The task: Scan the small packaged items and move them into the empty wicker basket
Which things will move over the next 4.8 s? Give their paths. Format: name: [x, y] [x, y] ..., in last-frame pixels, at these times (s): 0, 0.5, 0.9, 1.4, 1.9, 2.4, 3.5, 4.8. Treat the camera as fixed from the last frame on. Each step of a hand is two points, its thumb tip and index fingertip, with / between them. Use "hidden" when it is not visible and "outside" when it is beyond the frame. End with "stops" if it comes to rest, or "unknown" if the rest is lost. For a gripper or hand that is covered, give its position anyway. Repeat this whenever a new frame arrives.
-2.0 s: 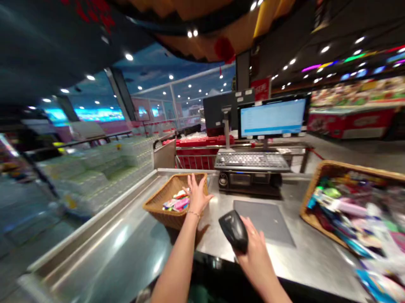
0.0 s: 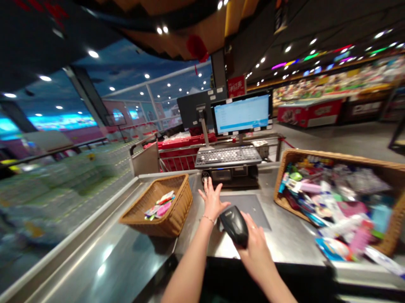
black handheld barcode scanner: [234, 226] [240, 225] [246, 226] [256, 228] [267, 231] [284, 239] [324, 263] [324, 267]
left hand: [229, 204]/[222, 185] [238, 205]/[231, 186] [244, 205]/[238, 187] [256, 208]/[249, 189] [265, 209]/[259, 191] [282, 217]/[276, 197] [328, 248]/[322, 231] [307, 231]/[301, 221]
right hand: [242, 240]/[238, 215] [248, 239]/[244, 215] [253, 239]/[250, 215] [262, 242]/[258, 215] [272, 244]/[270, 219] [286, 250]/[287, 224] [324, 271]/[328, 250] [325, 274]/[329, 254]

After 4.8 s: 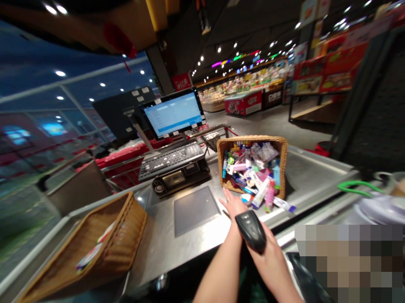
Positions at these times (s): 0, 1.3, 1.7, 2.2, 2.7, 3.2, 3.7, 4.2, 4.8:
black handheld barcode scanner: [251, 231] [250, 229] [247, 228] [237, 231] [232, 235] [229, 236] [229, 236] [226, 239] [220, 241]
round white item in blue packaging: [247, 199] [247, 197] [243, 198] [216, 191] [201, 195] [195, 197] [193, 196] [188, 195] [183, 196]
left hand: [245, 203]/[241, 197] [248, 200]/[245, 196] [247, 206]/[240, 197] [223, 198]/[217, 193] [211, 200]/[205, 196] [206, 200]/[200, 196] [205, 200]/[198, 196] [200, 198]/[193, 195] [196, 198]/[189, 194]
right hand: [251, 237]/[253, 218] [250, 236]/[253, 219] [247, 235]/[248, 218] [236, 238]/[237, 220] [231, 242]/[232, 221] [229, 245]/[230, 222] [229, 245]/[229, 223] [226, 246]/[227, 226] [219, 248]/[221, 227]

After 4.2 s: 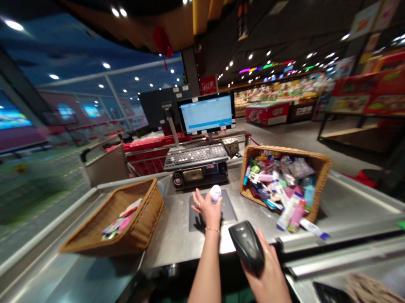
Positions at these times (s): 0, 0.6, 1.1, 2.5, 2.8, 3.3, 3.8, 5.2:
black handheld barcode scanner: [247, 246] [241, 246] [236, 249] [222, 234] [219, 234] [218, 234] [214, 235] [201, 234]
round white item in blue packaging: [216, 193] [212, 192] [206, 189] [196, 187] [194, 187] [193, 188] [190, 186] [172, 183]
left hand: [219, 199]/[212, 194] [215, 198]/[208, 192] [210, 195]/[204, 191] [199, 193]/[192, 188] [198, 193]/[192, 189] [196, 193]/[190, 189] [194, 192]/[188, 188] [176, 188]/[169, 185]
right hand: [246, 254]/[249, 233] [240, 253]/[243, 233] [235, 257]/[237, 234] [228, 246]/[225, 222] [224, 244]/[220, 221] [225, 246]/[221, 222] [219, 247]/[215, 224] [208, 248]/[202, 223]

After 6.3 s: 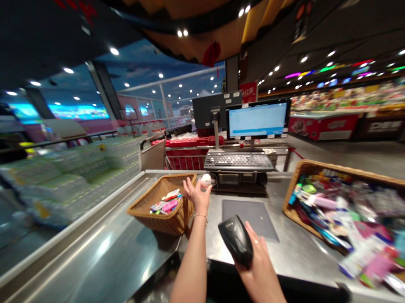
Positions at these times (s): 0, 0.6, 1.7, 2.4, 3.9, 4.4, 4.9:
black handheld barcode scanner: [236, 239] hidden [227, 238] [222, 237] [213, 238] stops
round white item in blue packaging: [206, 180] [202, 181] [197, 180] [193, 180] [184, 182] [172, 191] [160, 200]
left hand: [209, 186]/[202, 181] [205, 186]/[199, 181] [199, 186]/[192, 181] [195, 185]/[188, 181] [185, 187]/[180, 186] [183, 188]/[174, 182] [186, 188]/[177, 183]

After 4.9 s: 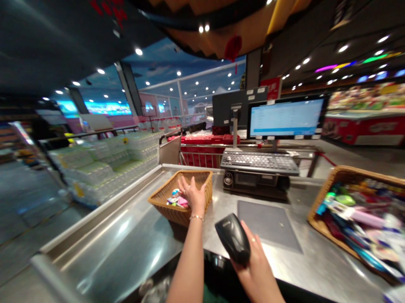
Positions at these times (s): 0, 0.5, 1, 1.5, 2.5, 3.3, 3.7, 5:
black handheld barcode scanner: [233, 238] [237, 238] [241, 238] [248, 240] [265, 243] [279, 247] [287, 249] [318, 264]
left hand: [203, 184]/[195, 178] [208, 185]/[201, 177] [215, 185]/[208, 178] [222, 185]/[215, 177] [240, 189]/[233, 180] [253, 192]/[245, 182] [262, 195]/[253, 184] [290, 205]/[280, 191]
right hand: [236, 251]/[235, 225] [241, 253]/[239, 225] [247, 255]/[244, 225] [253, 253]/[249, 225] [270, 258]/[267, 228] [287, 267]/[283, 233] [296, 270]/[292, 235] [322, 281]/[323, 252]

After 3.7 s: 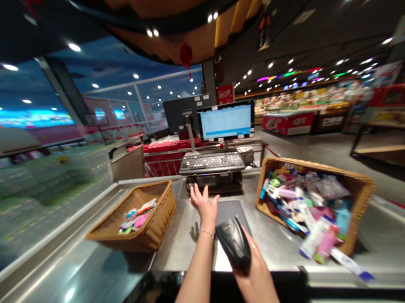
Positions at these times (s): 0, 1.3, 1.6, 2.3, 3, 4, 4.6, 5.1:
black handheld barcode scanner: [234, 243] [255, 247] [262, 248] [276, 253] [292, 258] [315, 270] [322, 270] [325, 272]
left hand: [215, 196]/[208, 187] [237, 199]/[230, 188] [245, 200]/[237, 189] [257, 204]/[248, 191] [275, 213]/[265, 198] [297, 234]/[290, 216] [307, 242]/[305, 235] [301, 238]/[301, 235]
right hand: [240, 261]/[236, 229] [257, 263]/[258, 235] [263, 261]/[265, 236] [273, 262]/[278, 241] [287, 263]/[291, 248] [310, 270]/[311, 258] [315, 272]/[317, 262] [319, 273]/[321, 263]

